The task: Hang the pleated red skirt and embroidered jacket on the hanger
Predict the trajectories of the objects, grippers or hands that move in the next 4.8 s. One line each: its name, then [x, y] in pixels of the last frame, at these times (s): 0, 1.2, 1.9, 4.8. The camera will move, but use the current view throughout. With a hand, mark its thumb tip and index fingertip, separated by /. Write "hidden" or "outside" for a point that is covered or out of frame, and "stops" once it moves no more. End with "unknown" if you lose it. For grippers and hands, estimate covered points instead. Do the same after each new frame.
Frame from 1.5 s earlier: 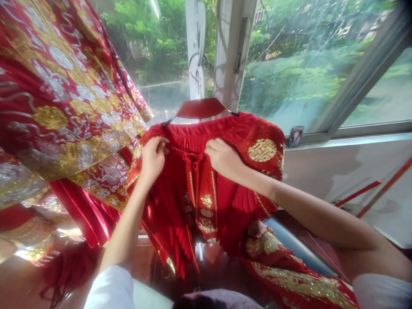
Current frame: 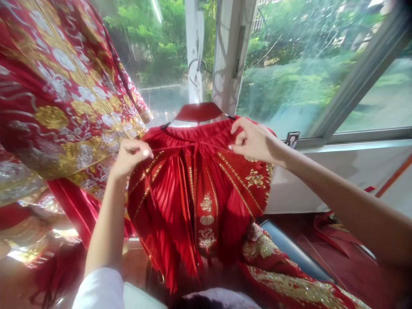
pleated red skirt with drawstring: [201, 193] [203, 189] [203, 186] [210, 169]
right hand: [233, 147]/[229, 136] [203, 150]/[195, 140] [214, 143]/[210, 134] [278, 255]/[264, 231]

